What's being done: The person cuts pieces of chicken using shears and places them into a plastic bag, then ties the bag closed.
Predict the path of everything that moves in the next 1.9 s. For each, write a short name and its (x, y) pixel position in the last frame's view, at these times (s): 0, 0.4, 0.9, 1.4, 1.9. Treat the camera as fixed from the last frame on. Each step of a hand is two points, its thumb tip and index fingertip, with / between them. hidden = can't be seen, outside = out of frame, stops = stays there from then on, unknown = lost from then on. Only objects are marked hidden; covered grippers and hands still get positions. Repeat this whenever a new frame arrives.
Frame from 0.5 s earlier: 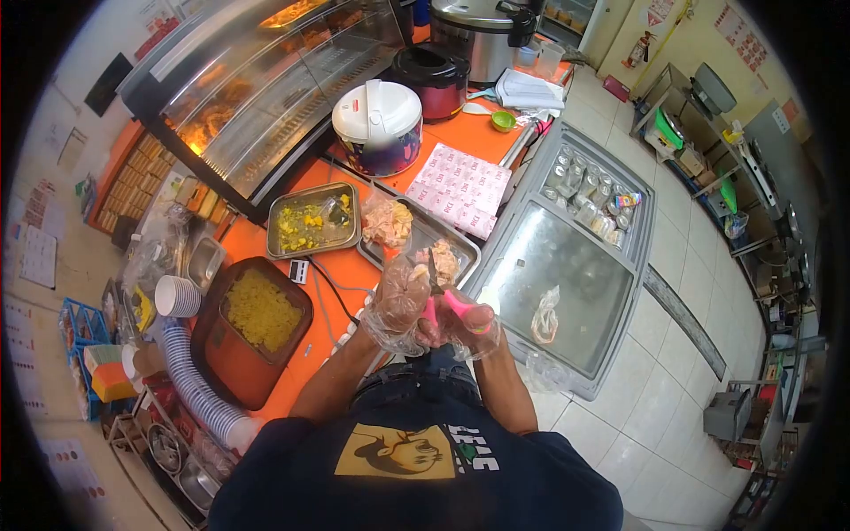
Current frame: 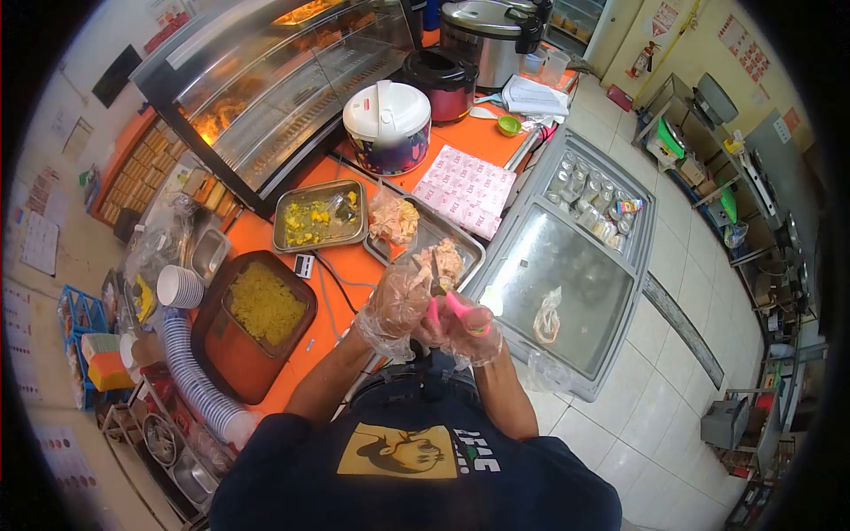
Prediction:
pink-handled kitchen shears: (437, 295) (423, 294) (435, 273) (506, 292) (490, 286)
bony chicken piece: (424, 271) (406, 282) (409, 285) hidden hidden
left hand: (429, 288)/(438, 281) (414, 304)/(406, 305) (400, 304)/(403, 299) (432, 260)/(432, 256) (451, 247)/(455, 233)
right hand: (468, 311)/(440, 324) (448, 314)/(423, 325) (462, 279)/(439, 299) (492, 296)/(495, 309) (483, 298)/(493, 303)

